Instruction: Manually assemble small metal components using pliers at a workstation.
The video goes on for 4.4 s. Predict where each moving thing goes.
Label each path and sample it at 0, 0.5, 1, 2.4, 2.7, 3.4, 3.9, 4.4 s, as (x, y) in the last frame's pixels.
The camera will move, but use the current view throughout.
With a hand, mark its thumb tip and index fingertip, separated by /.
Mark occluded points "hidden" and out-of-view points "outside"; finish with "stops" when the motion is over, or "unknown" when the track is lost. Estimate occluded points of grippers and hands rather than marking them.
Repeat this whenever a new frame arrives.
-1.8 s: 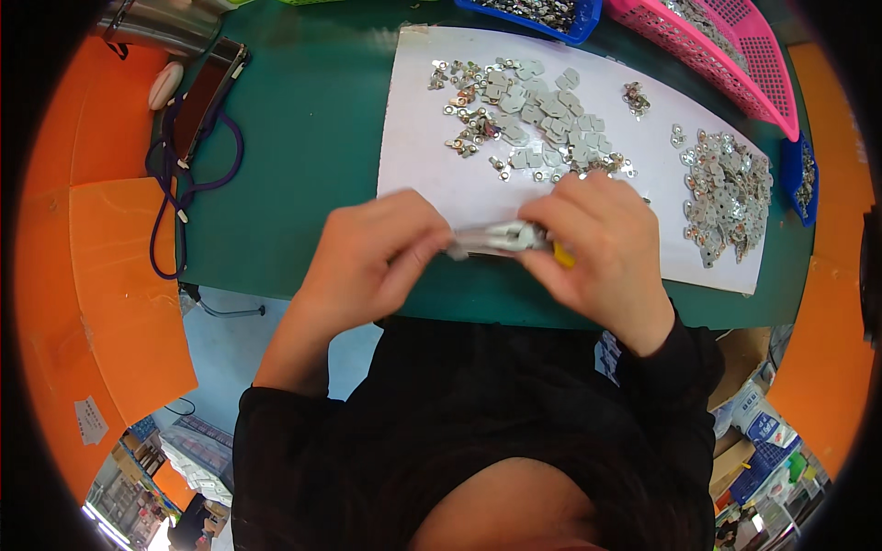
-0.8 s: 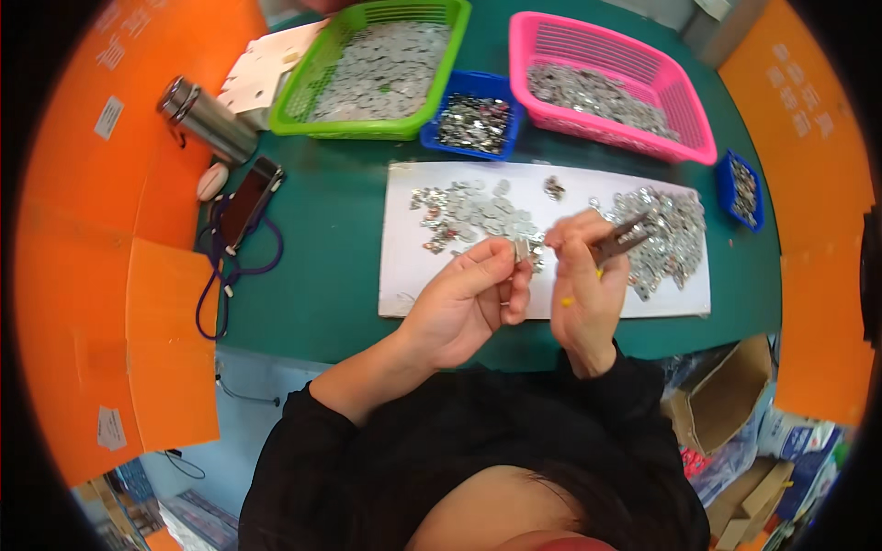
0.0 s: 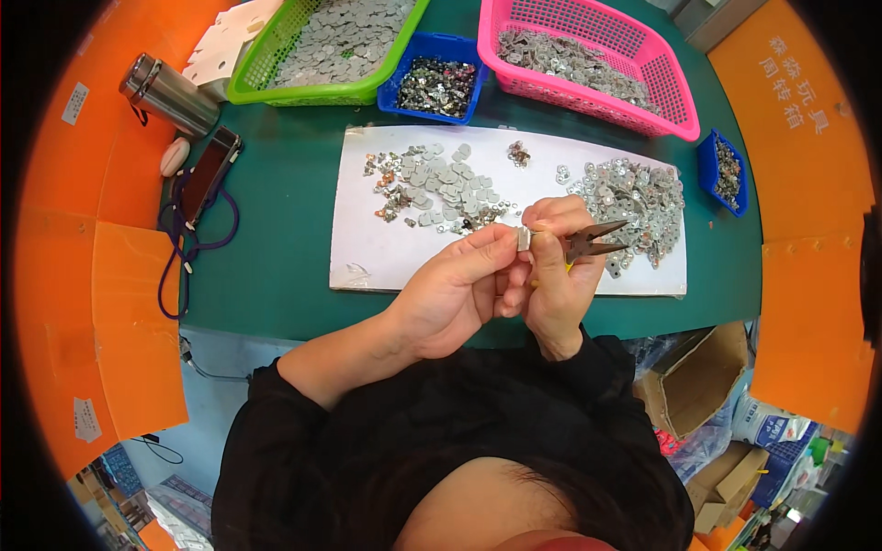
yellow-handled needle-nose pliers: (579, 244) (546, 264) (512, 293) (508, 285) (507, 289) (519, 257) (506, 265) (573, 220)
small grey metal plate: (522, 238) (493, 233) (472, 260) (452, 269) (451, 279) (447, 244) (447, 243) (534, 192)
left hand: (503, 230)/(516, 252) (481, 237)/(484, 228) (467, 265)/(474, 247) (447, 263)/(450, 257) (450, 272)/(450, 268) (446, 241)/(446, 242) (447, 246)/(452, 248) (420, 238)/(426, 222)
right hand: (530, 235)/(537, 233) (497, 257)/(501, 223) (494, 263)/(491, 232) (493, 314)/(497, 317) (497, 320)/(502, 322) (505, 266)/(510, 252) (494, 271)/(503, 266) (575, 232)/(584, 228)

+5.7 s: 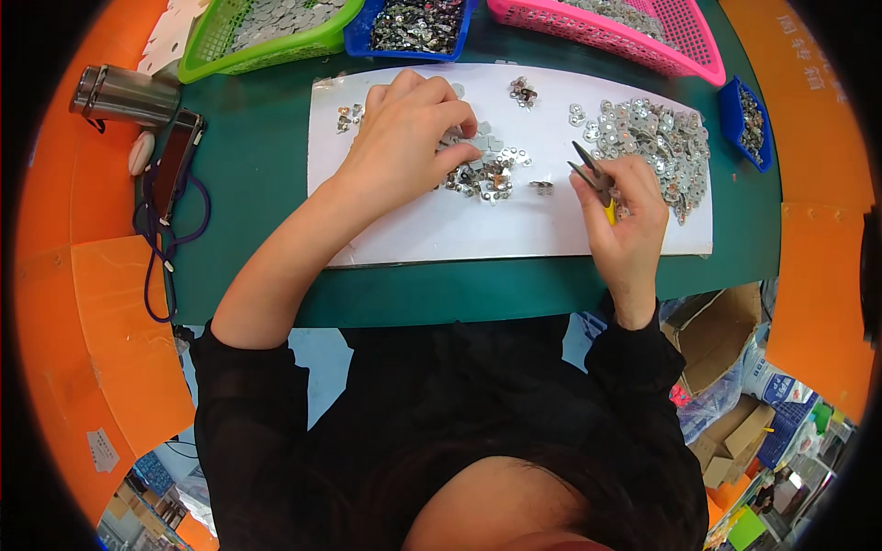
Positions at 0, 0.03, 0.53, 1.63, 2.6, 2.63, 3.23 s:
yellow-handled needle-nose pliers: (601, 182) (602, 182) (570, 164) (566, 207) (533, 237) (530, 236) (520, 202)
small grey metal plate: hidden hidden hidden (508, 188) (477, 236) (472, 236) (444, 196)
left hand: (467, 154)/(460, 135) (468, 154)/(459, 135) (468, 158)/(462, 138) (482, 194)/(488, 160) (470, 233)/(473, 222) (468, 234)/(468, 222) (428, 198)/(433, 170)
right hand: (578, 180)/(589, 170) (579, 180)/(590, 171) (556, 166)/(561, 147) (521, 187)/(532, 180) (481, 243)/(490, 229) (478, 242)/(487, 226) (501, 224)/(515, 185)

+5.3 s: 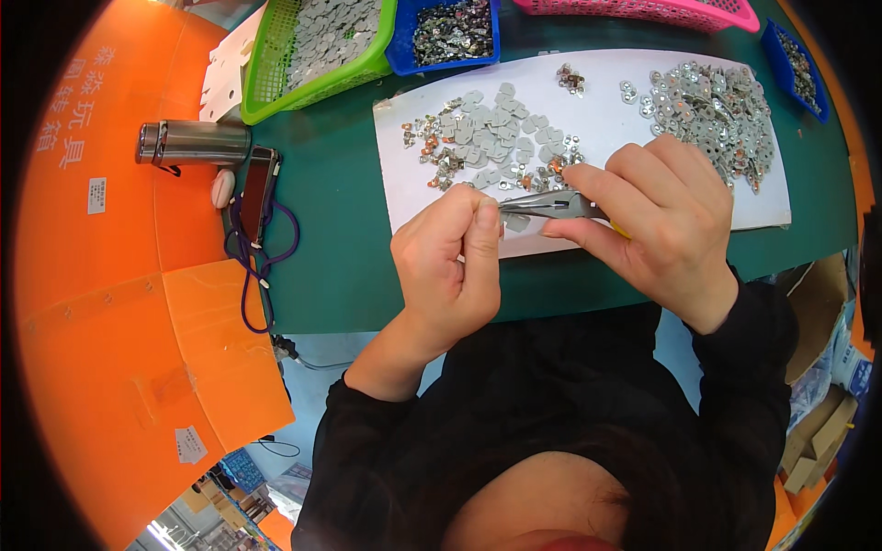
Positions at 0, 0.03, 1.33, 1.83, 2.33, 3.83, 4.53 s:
yellow-handled needle-nose pliers: (565, 205) (565, 206) (589, 218) (564, 282) (550, 289) (519, 269) (517, 289)
small grey metal plate: (496, 209) (496, 210) hidden hidden hidden (480, 243) (483, 260)
left hand: (488, 202)/(488, 229) (488, 202)/(488, 230) (509, 243)/(514, 243) (524, 299)/(521, 297) (507, 306)/(499, 309) (474, 250)/(470, 227) (475, 260)/(472, 242)
right hand: (569, 229)/(583, 176) (569, 228)/(584, 175) (594, 243)/(622, 202) (579, 299)/(609, 261) (557, 303)/(585, 266) (524, 239)/(501, 225) (530, 264)/(494, 242)

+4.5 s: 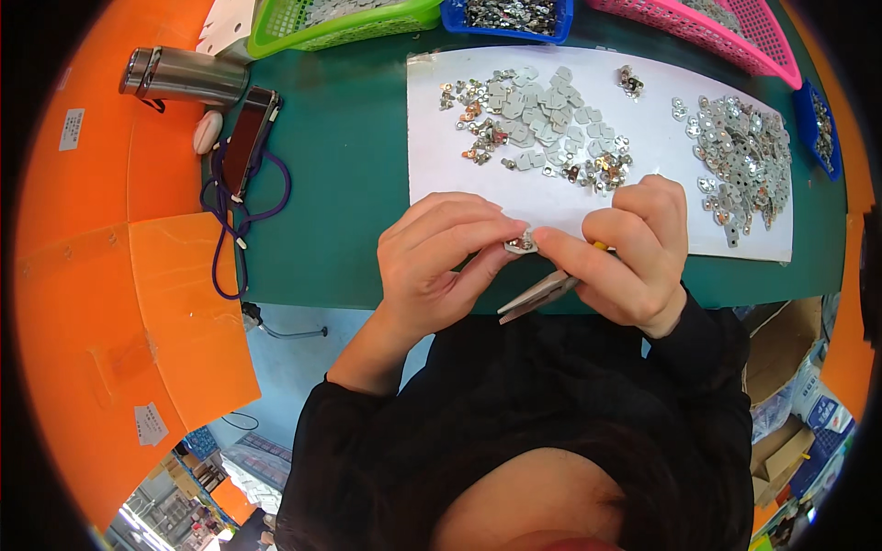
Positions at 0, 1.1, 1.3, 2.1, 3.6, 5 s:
yellow-handled needle-nose pliers: (557, 285) (563, 281) (569, 284) (599, 210) (612, 217) (589, 236)
small grey metal plate: (520, 248) (530, 250) (529, 254) (540, 213) (530, 211) (537, 218)
left hand: (507, 246)/(515, 226) (522, 261)/(524, 215) (528, 264)/(519, 213) (521, 202)/(520, 198) (520, 211)/(522, 200) (528, 215)/(526, 206)
right hand: (568, 259)/(546, 231) (575, 257)/(559, 231) (560, 258)/(558, 237) (557, 219)/(574, 206) (589, 231)/(593, 207) (575, 256)/(584, 253)

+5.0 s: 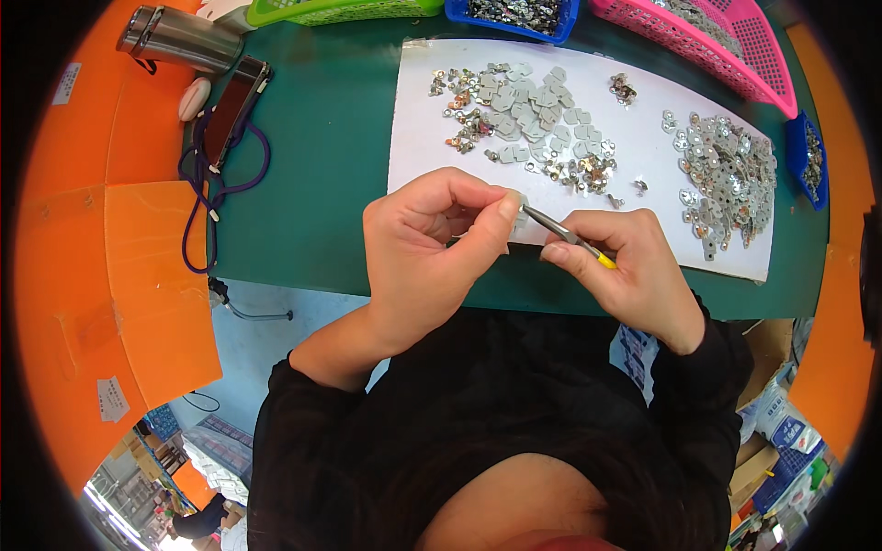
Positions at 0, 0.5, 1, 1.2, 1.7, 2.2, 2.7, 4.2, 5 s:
yellow-handled needle-nose pliers: (568, 236) (563, 252) (529, 268) (552, 203) (495, 193) (501, 149) (499, 182) (580, 164) (503, 271)
small grey metal plate: (518, 211) (506, 242) (481, 270) (427, 211) (387, 197) (399, 188) (423, 183) (432, 173) (471, 159)
left hand: (509, 206)/(508, 198) (497, 242)/(493, 230) (473, 269)/(462, 258) (426, 210)/(426, 209) (372, 189)/(378, 193) (378, 179)/(389, 182) (402, 172)/(414, 177) (411, 168)/(423, 173) (443, 156)/(462, 161)
right hand: (552, 254)/(561, 252) (551, 266)/(583, 261) (559, 275)/(566, 255) (567, 219)/(549, 190) (515, 196)/(490, 165) (512, 164)/(503, 138) (519, 189)/(504, 168) (583, 182)/(562, 147) (523, 247)/(515, 238)

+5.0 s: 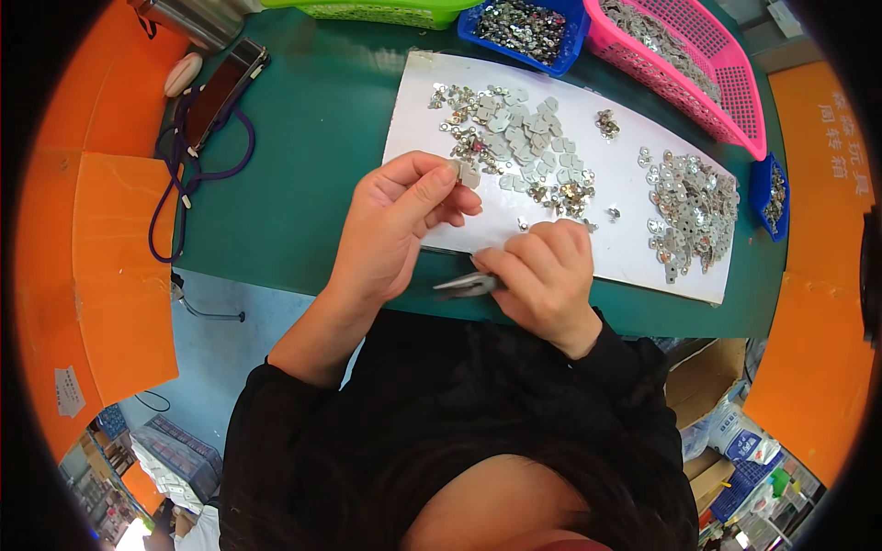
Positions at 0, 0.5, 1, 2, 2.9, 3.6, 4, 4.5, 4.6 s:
yellow-handled needle-nose pliers: (480, 284) (612, 262) (603, 252) (570, 241) (558, 250) (574, 252) (557, 265) (550, 267) (543, 260)
small grey metal plate: (466, 174) (554, 223) (558, 214) (514, 228) (497, 246) (499, 224) (506, 231) (507, 238) (499, 227)
left hand: (440, 168)/(456, 175) (531, 206)/(544, 225) (537, 207)/(544, 209) (507, 230)/(518, 210) (500, 241)/(501, 226) (500, 232)/(505, 222) (501, 232)/(505, 230) (506, 237)/(509, 234) (500, 230)/(502, 228)
right hand: (500, 262)/(495, 253) (570, 220)/(585, 224) (554, 234)/(567, 218) (579, 243)/(569, 196) (586, 257)/(566, 209) (572, 261)/(567, 242) (562, 265)/(551, 318) (547, 280)/(547, 313) (538, 281)/(544, 290)

